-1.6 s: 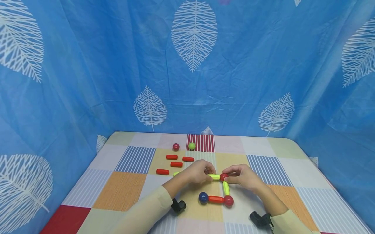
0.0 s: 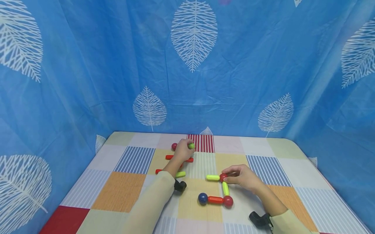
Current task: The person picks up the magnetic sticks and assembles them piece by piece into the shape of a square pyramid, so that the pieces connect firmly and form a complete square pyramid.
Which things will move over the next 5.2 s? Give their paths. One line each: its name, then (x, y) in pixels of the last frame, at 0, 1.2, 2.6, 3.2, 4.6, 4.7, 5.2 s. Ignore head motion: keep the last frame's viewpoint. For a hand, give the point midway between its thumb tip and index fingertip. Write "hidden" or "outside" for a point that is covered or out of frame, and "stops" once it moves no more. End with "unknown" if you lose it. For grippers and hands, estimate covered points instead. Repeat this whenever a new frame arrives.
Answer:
green magnetic ball: (192, 146) (199, 156) (200, 176) stops
left hand: (195, 147) (203, 156) (204, 178) (205, 179) (168, 175) stops

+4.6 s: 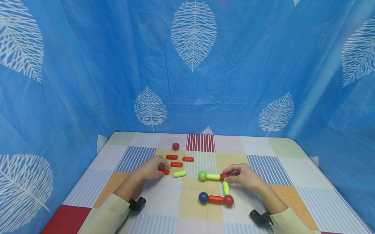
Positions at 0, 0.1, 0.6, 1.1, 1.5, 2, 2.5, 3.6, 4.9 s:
red magnetic stick: (164, 172) (164, 172) (164, 171) (175, 172) (188, 180) (197, 184) (199, 185) (203, 185) (204, 181)
left hand: (168, 174) (168, 174) (168, 173) (179, 173) (191, 178) (200, 181) (202, 183) (203, 184) (184, 170)

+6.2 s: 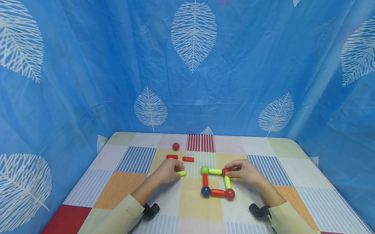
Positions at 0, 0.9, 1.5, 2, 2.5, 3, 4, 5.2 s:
green magnetic ball: (204, 170) (204, 170) (204, 170) (204, 170) (204, 170) (205, 170) (195, 178) (194, 177)
yellow-green magnetic stick: (181, 174) (193, 176) (202, 180) (207, 184) (208, 184) (207, 184) (214, 187) (211, 186)
left hand: (184, 175) (197, 178) (205, 181) (210, 185) (210, 185) (206, 168) (197, 180) (197, 179)
right hand: (226, 173) (226, 172) (226, 172) (226, 172) (226, 172) (227, 187) (226, 179) (227, 181)

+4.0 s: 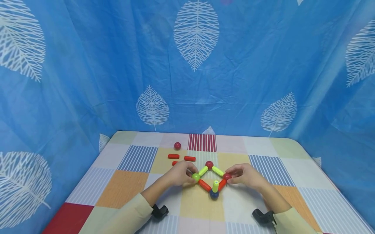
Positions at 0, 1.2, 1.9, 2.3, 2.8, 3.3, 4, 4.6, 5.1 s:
red magnetic stick: (175, 164) (175, 164) (175, 164) (175, 164) (179, 164) (180, 165) (185, 164) (191, 166) (196, 168)
left hand: (199, 180) (198, 178) (185, 165) (183, 163) (183, 166) (183, 166) (188, 166) (194, 167) (198, 170)

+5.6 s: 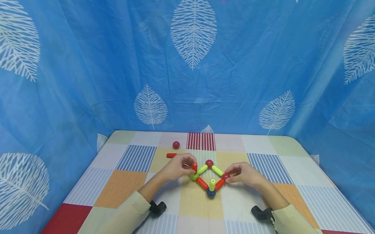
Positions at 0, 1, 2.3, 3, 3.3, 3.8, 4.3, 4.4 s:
green magnetic ball: (194, 177) (196, 188) (206, 191) stops
red magnetic stick: (202, 184) (209, 190) (215, 184) stops
yellow-green magnetic stick: (212, 185) (222, 186) (223, 170) stops
red magnetic stick: (195, 168) (197, 180) (207, 184) stops
left hand: (197, 170) (197, 171) (194, 174) (188, 165) (181, 155) (177, 156) stops

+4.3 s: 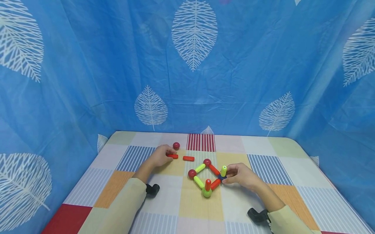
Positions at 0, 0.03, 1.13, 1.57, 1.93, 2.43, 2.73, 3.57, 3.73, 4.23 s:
green magnetic ball: (206, 193) (206, 193) (206, 193) (206, 193) (206, 193) (206, 193) (217, 192) (223, 188) (224, 181) (224, 178)
red magnetic stick: (215, 185) (215, 185) (215, 185) (215, 185) (215, 185) (215, 185) (221, 177) (219, 176) (217, 172) (217, 170)
yellow-green magnetic stick: (223, 171) (223, 171) (223, 171) (223, 171) (223, 171) (223, 171) (223, 164) (217, 161) (213, 158) (210, 157)
red magnetic stick: (208, 185) (208, 185) (208, 185) (208, 185) (208, 185) (208, 185) (220, 185) (226, 181) (227, 175) (226, 171)
red magnetic stick: (173, 156) (174, 156) (183, 160) (187, 163) (190, 166) (192, 167) (196, 175) (200, 182) (207, 184) (209, 183)
left hand: (176, 158) (176, 158) (186, 162) (190, 164) (194, 166) (195, 170) (198, 176) (198, 169) (196, 173) (196, 173)

